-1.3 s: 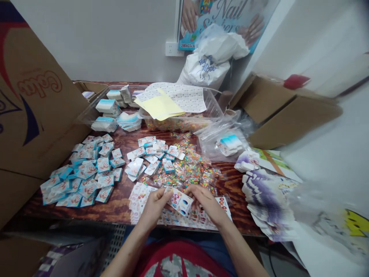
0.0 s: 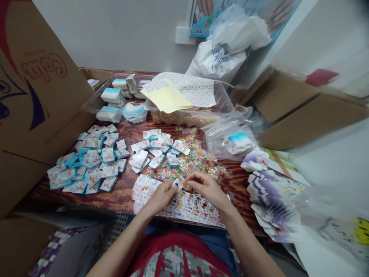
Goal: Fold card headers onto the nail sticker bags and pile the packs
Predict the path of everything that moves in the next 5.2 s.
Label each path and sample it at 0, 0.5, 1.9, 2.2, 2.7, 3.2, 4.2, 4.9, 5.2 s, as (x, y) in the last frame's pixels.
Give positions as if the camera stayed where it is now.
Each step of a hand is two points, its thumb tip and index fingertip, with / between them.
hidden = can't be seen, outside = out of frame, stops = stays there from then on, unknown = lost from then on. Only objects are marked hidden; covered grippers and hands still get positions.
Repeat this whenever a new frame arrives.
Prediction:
small blue and white card box: hidden hidden (169, 185) (174, 184) (175, 188) (179, 193) (179, 193) (180, 201) (178, 200)
left hand: (181, 188)/(178, 194) (179, 191)/(178, 197) (170, 181)/(172, 177) (172, 181)/(175, 178) (178, 191)/(181, 190) (178, 189)/(181, 189) (180, 191)/(175, 181) (182, 200)/(179, 183) (179, 199)/(177, 182)
right hand: (187, 182)/(186, 183) (182, 191)/(186, 193) (181, 182)/(186, 185) (180, 181)/(187, 184) (184, 186)/(186, 193) (180, 184)/(183, 191) (181, 182)/(181, 186) (182, 188)/(187, 193) (185, 192)/(184, 191)

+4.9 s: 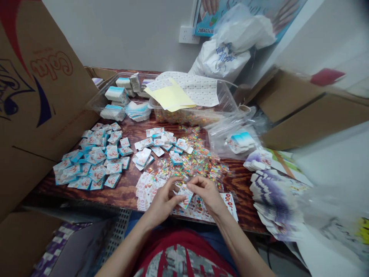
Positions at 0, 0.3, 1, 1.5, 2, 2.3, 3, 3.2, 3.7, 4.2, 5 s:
small blue and white card box: (184, 197) (183, 196) (182, 198) (182, 194) (166, 187) (105, 158) stops
nail sticker strip: hidden hidden hidden hidden (177, 200) (177, 200) (178, 194) (182, 189) (182, 195) (188, 208) (177, 189)
left hand: (185, 197)/(183, 180) (183, 195)/(181, 179) (184, 199)/(185, 183) (182, 193)/(182, 177) (161, 182)/(163, 173) (121, 159)/(113, 146) (173, 189)/(177, 187) (178, 192)/(179, 187) (171, 191)/(180, 198) (182, 195)/(183, 202) (181, 187)/(180, 194)
right hand: (186, 185)/(190, 190) (189, 189)/(188, 188) (188, 187)/(192, 191) (190, 189)/(188, 189) (191, 189)/(188, 187) (192, 197)/(192, 195) (188, 190)/(192, 196) (189, 188)/(191, 196) (191, 186)/(188, 189) (190, 189)/(186, 195) (190, 171)/(188, 172)

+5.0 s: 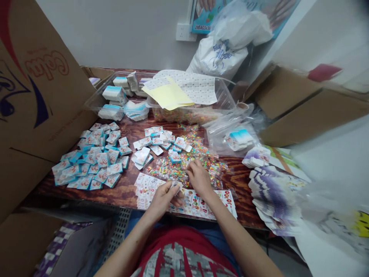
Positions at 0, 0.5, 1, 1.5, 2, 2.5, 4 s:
nail sticker strip: (176, 187) (172, 181) (177, 180) (178, 191) (181, 187) (181, 179) hidden
small blue and white card box: (141, 156) (141, 156) (141, 156) (141, 156) (142, 156) (165, 183) (178, 186)
tiny clear bag of colorful beads: (188, 168) (190, 171) (182, 180) hidden hidden hidden hidden
left hand: (180, 184)/(179, 192) (178, 181)/(177, 186) (182, 184)/(182, 187) (175, 182)/(175, 192) (143, 160)/(145, 156) (161, 174)/(166, 172) (176, 184)/(181, 181)
right hand: (189, 169)/(188, 169) (192, 170)/(192, 168) (179, 183)/(182, 187) (179, 191)/(185, 193) (182, 187)/(187, 188) (182, 175)/(188, 179) (180, 182)/(183, 190)

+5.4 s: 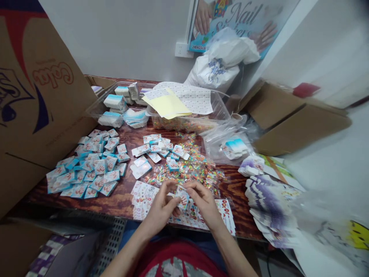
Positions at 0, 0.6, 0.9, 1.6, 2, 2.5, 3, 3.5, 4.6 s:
small blue and white card box: (182, 199) (183, 202) (182, 202) (183, 200) (182, 198) (183, 197) (178, 191) (94, 152) hidden
nail sticker strip: hidden hidden hidden hidden hidden hidden hidden (178, 209) (170, 204)
left hand: (181, 197)/(178, 185) (181, 200)/(179, 185) (178, 199)/(179, 187) (185, 207)/(185, 191) (183, 205)/(184, 187) (184, 205)/(184, 185) (179, 197)/(178, 180) (104, 154)/(89, 142) (129, 149)/(133, 141)
right hand: (186, 188)/(184, 191) (185, 190)/(189, 195) (188, 193)/(189, 196) (190, 196)/(192, 199) (187, 194)/(190, 199) (188, 195)/(188, 196) (182, 199)/(180, 188) (190, 210)/(189, 203) (185, 203)/(183, 208)

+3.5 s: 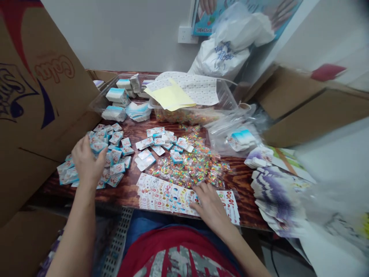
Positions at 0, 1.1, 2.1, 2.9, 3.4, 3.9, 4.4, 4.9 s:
nail sticker strip: (181, 199) (174, 194) (170, 182) (168, 180) (184, 199) (181, 194) (181, 191) (181, 182)
left hand: (108, 146)/(92, 135) (132, 142)/(135, 133) (166, 179)/(171, 175) (157, 175)/(158, 191) (182, 187)/(184, 193) (173, 178)/(177, 185) (177, 182)/(176, 191) (176, 177)/(176, 183)
right hand: (193, 200)/(192, 193) (188, 192)/(186, 197) (175, 181)/(173, 184) (181, 182)/(175, 176) (181, 181)/(179, 179) (183, 186)/(183, 187) (183, 192)/(182, 188) (187, 185)/(187, 179)

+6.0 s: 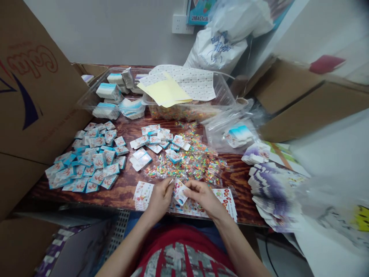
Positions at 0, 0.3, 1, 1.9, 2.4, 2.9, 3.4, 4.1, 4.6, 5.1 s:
nail sticker strip: (180, 192) (181, 192) (173, 182) (175, 188) (177, 189) (185, 174) (185, 179) hidden hidden hidden
small blue and white card box: (142, 162) (142, 162) (142, 162) (142, 162) (145, 157) (156, 170) (171, 182) (173, 186) (174, 187) (172, 181)
tiny clear bag of colorful beads: hidden hidden (192, 167) (177, 185) hidden hidden hidden hidden hidden hidden
left hand: (176, 183)/(179, 185) (181, 190)/(187, 193) (178, 181)/(178, 190) (177, 195)/(180, 200) (147, 164)/(147, 159) (155, 175)/(154, 163) (169, 190)/(172, 175) (172, 193)/(177, 181) (173, 195)/(178, 178) (171, 180)/(172, 174)
right hand: (182, 190)/(184, 192) (181, 190)/(184, 192) (192, 168)/(190, 171) (179, 189)/(178, 184) (181, 189)/(186, 190) (188, 173)/(192, 174) (185, 177)/(189, 179) (179, 183)/(181, 185) (178, 185)/(179, 189) (176, 174)/(175, 177)

